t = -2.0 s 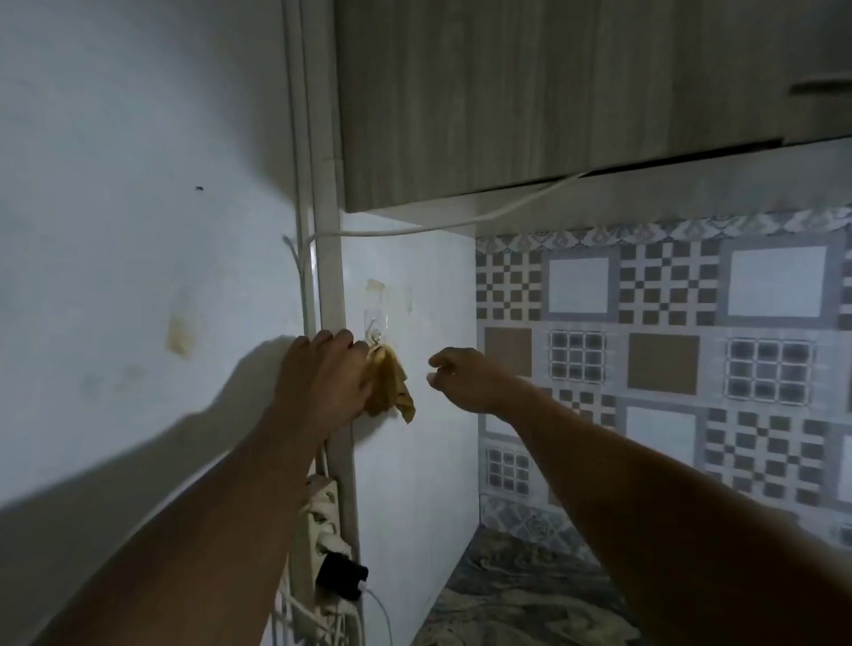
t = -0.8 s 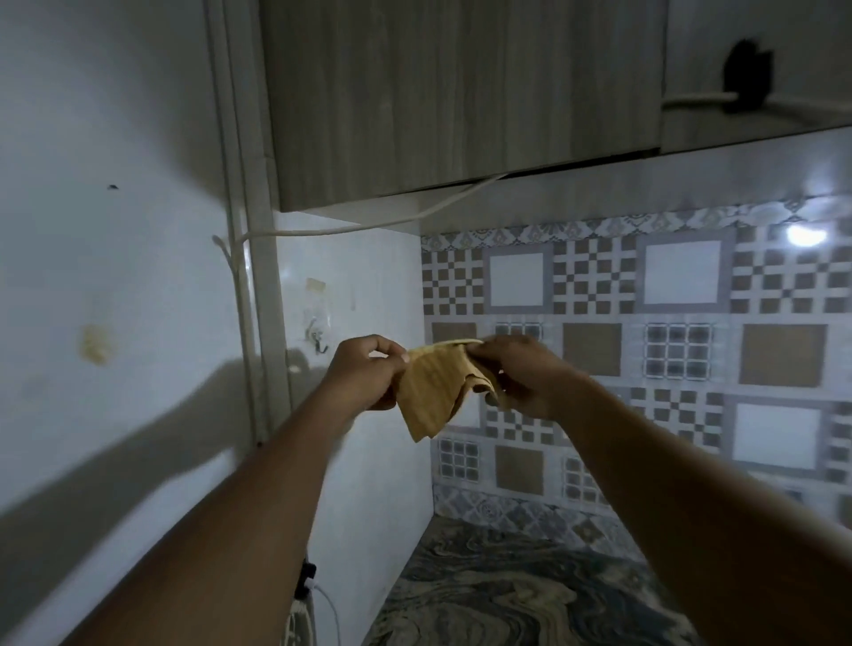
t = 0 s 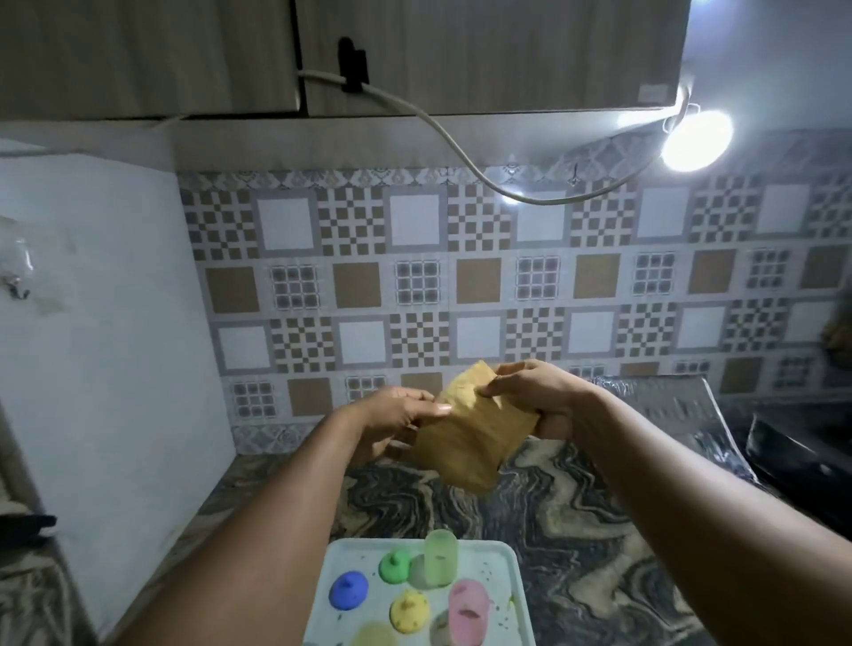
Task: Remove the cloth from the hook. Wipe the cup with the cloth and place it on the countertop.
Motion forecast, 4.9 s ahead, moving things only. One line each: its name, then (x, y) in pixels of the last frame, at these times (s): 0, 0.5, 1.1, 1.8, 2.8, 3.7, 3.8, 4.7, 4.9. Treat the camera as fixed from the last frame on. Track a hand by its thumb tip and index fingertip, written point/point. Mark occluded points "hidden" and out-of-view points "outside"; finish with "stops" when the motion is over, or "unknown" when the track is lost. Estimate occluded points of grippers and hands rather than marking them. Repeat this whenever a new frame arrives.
yellow-orange cloth: (473, 429) (461, 399) (454, 408) (450, 562) (408, 512) (404, 536) (407, 529) (435, 515) (432, 512)
translucent yellow cup: (374, 635) (374, 635) (374, 635) (374, 635) (391, 559) (402, 491) (402, 490) (414, 478) (416, 478)
left hand: (454, 412)/(449, 422) (456, 367)/(458, 374) (437, 386)/(425, 396) (388, 567)/(378, 573) (403, 526)/(404, 539) (408, 470)/(409, 481) (411, 466)/(417, 475) (420, 500)/(421, 452) (418, 504)/(424, 456)
right hand: (477, 391)/(476, 391) (472, 378)/(459, 390) (459, 397)/(449, 397) (455, 535)/(440, 544) (410, 513)/(413, 504) (419, 479)/(389, 487) (431, 471)/(404, 480) (444, 468)/(428, 472) (446, 467)/(429, 468)

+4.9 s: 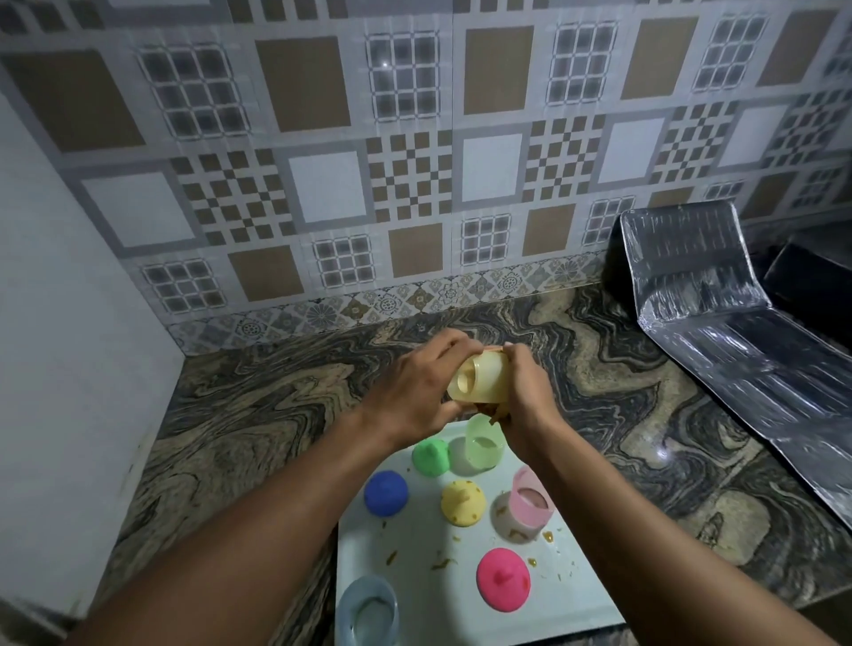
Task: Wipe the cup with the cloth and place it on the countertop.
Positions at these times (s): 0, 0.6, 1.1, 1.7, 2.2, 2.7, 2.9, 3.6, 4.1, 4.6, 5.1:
yellow-orange cloth: (494, 409) hidden hidden hidden hidden hidden hidden (474, 394) (477, 395) (483, 397) (499, 409)
translucent yellow cup: (481, 377) (470, 376) (465, 383) (469, 381) (463, 386) (456, 387) (454, 392) (380, 393) (373, 395) (375, 405) (367, 404)
left hand: (479, 405)/(482, 344) (478, 405)/(465, 345) (472, 412)/(461, 349) (482, 410)/(460, 358) (470, 415)/(458, 350) (471, 409)/(446, 350) (457, 421)/(455, 362) (388, 419)/(376, 369) (381, 415)/(377, 371) (383, 429)/(369, 369) (436, 457)/(446, 445)
right hand: (504, 351)/(479, 355) (499, 343)/(476, 356) (490, 356)/(464, 351) (492, 354)/(468, 356) (487, 356)/(466, 358) (483, 358)/(462, 360) (477, 360)/(457, 364) (493, 365)/(466, 375) (496, 347)/(462, 372) (505, 345)/(470, 376) (512, 356)/(491, 387)

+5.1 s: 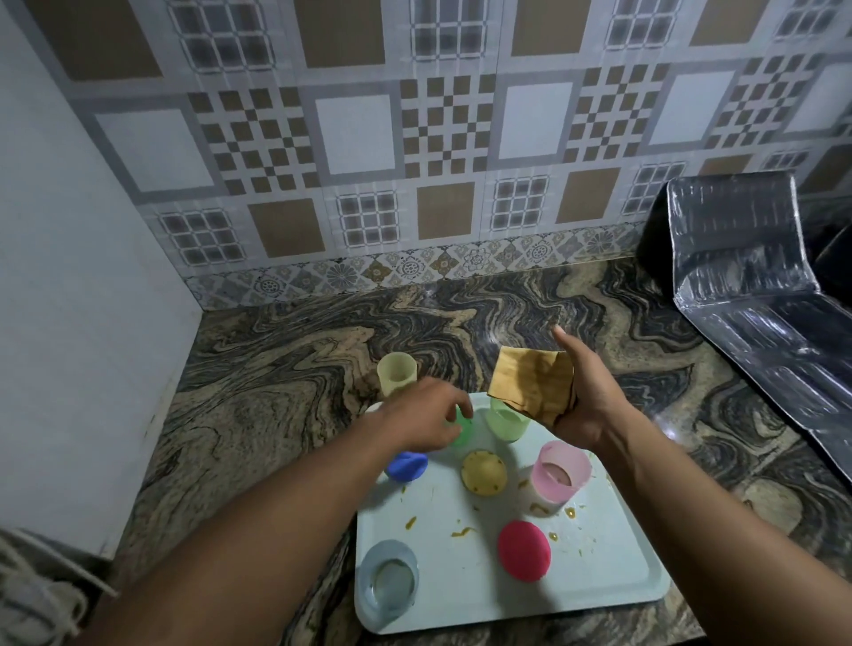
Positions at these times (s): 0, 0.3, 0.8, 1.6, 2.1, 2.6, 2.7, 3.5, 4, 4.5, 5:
yellow-orange cloth: (532, 382) (553, 396) (518, 385) (499, 390) (495, 384) (499, 414) (498, 410) (515, 385) (512, 386) (494, 381) (497, 384)
yellow lid with knob: (483, 472) (492, 478) (465, 420) (459, 370) (472, 372) (471, 398) (473, 390) (486, 375) (481, 370) stops
left hand: (460, 427)/(470, 416) (484, 470)/(489, 456) (467, 415)/(458, 410) (450, 363)/(445, 369) (465, 354)/(457, 371) (475, 362)/(466, 378) (479, 361)/(471, 375) (495, 339)/(490, 365) (482, 323)/(481, 364) (452, 313)/(463, 354) (440, 313)/(446, 349)
right hand: (550, 328)/(525, 360) (564, 391)/(558, 384) (535, 396)/(504, 371) (504, 354)/(477, 371) (484, 365)/(473, 364) (482, 367)/(490, 374) (493, 360)/(493, 368) (505, 359)/(508, 356) (501, 360)/(505, 354) (493, 352)/(497, 354) (494, 355)/(497, 357)

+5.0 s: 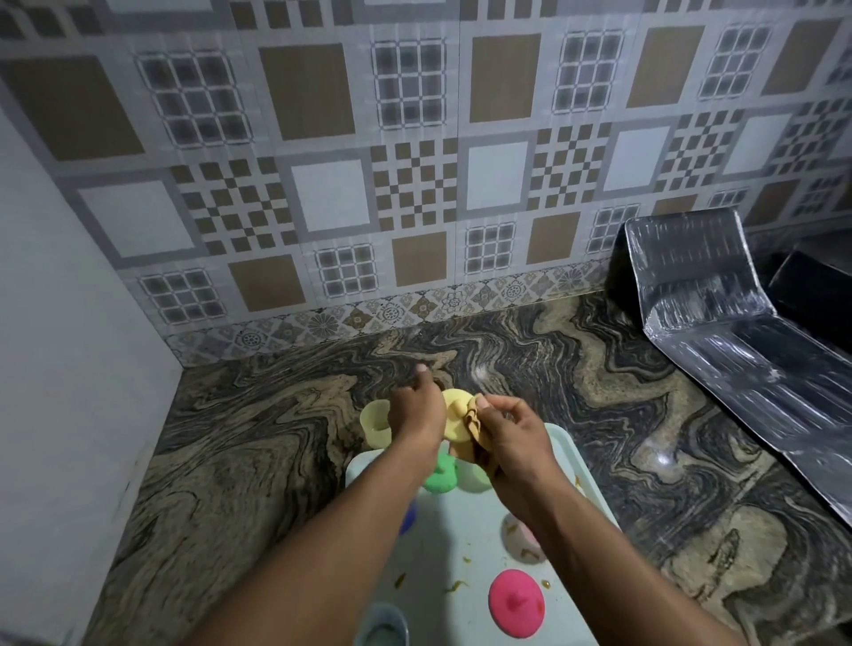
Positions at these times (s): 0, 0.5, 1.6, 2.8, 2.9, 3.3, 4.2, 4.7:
yellow-orange cloth: (477, 429) (475, 425) (482, 399) (478, 409) (480, 411) (466, 423) (467, 424) (518, 409)
yellow lid with knob: (457, 414) (454, 413) (456, 394) (402, 393) (387, 400) (379, 403) (380, 411) (392, 406)
left hand: (418, 361)/(426, 395) (423, 362)/(443, 397) (437, 338)/(441, 384) (397, 389)/(396, 383) (385, 396)/(383, 389) (378, 404)/(378, 397) (383, 410)/(381, 407) (404, 410)/(403, 391)
right hand: (472, 400)/(474, 402) (469, 394)/(473, 398) (474, 372)/(478, 372) (491, 391)/(479, 385) (487, 384)/(479, 395) (477, 369)/(450, 400) (474, 378)/(455, 403) (513, 392)/(515, 397)

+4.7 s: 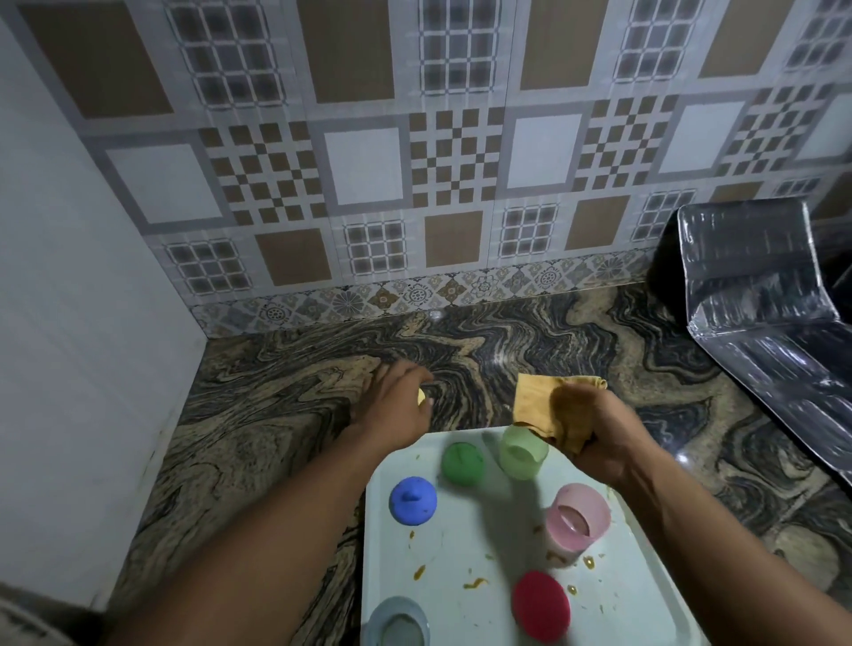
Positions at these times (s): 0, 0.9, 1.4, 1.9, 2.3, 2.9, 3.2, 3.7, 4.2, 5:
yellow-orange cloth: (555, 408) (566, 398) (553, 472) (563, 467) (567, 471) (555, 421) (560, 402) hidden hidden hidden
yellow lid with knob: (421, 396) (404, 394) stops
translucent green cup: (522, 452) (544, 437) (550, 430) (560, 423) (567, 428) (546, 386) (554, 366) (559, 342) (549, 345) (517, 349)
left hand: (431, 398)/(429, 378) (549, 403)/(553, 404) (543, 394)/(550, 401) (556, 399)/(562, 404) (552, 398)/(562, 403) (555, 392)/(535, 345) (560, 377)/(544, 330) (546, 375)/(543, 319) (518, 379)/(521, 317) (502, 379)/(491, 324)
right hand: (551, 389)/(552, 395) (559, 401)/(558, 379) (554, 398)/(511, 416) (563, 394)/(516, 410) (559, 409)/(514, 422) (566, 360)/(530, 367) (567, 340)/(537, 343) (562, 319)/(538, 328) (545, 313)/(522, 328) (511, 321)/(492, 341)

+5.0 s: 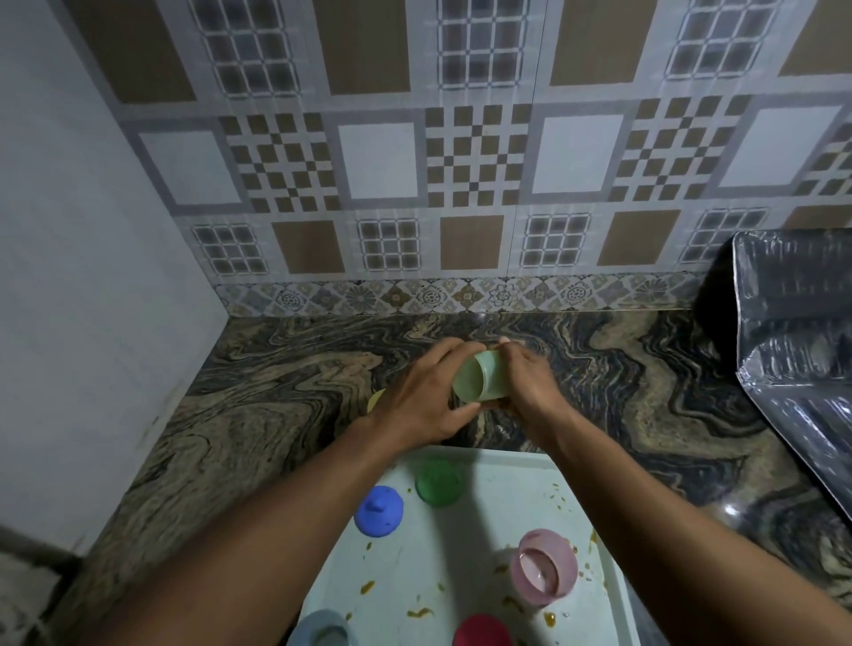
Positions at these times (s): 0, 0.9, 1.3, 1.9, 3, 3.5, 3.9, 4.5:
yellow-orange cloth: hidden (506, 416) (510, 421) (501, 442) (501, 419) (463, 416) (475, 438) (454, 426)
translucent green cup: (481, 377) (439, 412) (446, 414) (440, 409) (440, 409) (440, 409) (440, 409) hidden
green lid with knob: (439, 482) (439, 482) (439, 482) (440, 492) (447, 423) (447, 405) (448, 435) (430, 420)
left hand: (481, 402)/(478, 341) (451, 430)/(452, 376) (453, 430)/(455, 386) (435, 480)/(452, 467) (443, 426)/(435, 418) (445, 408)/(441, 409) (438, 377)/(427, 404) (407, 353)/(419, 383)
right hand: (503, 340)/(483, 359) (522, 373)/(492, 403) (520, 375)/(500, 403) (497, 436)/(490, 436) (509, 390)/(484, 400) (467, 400)/(455, 393) (463, 410)/(452, 422) (444, 396)/(446, 401)

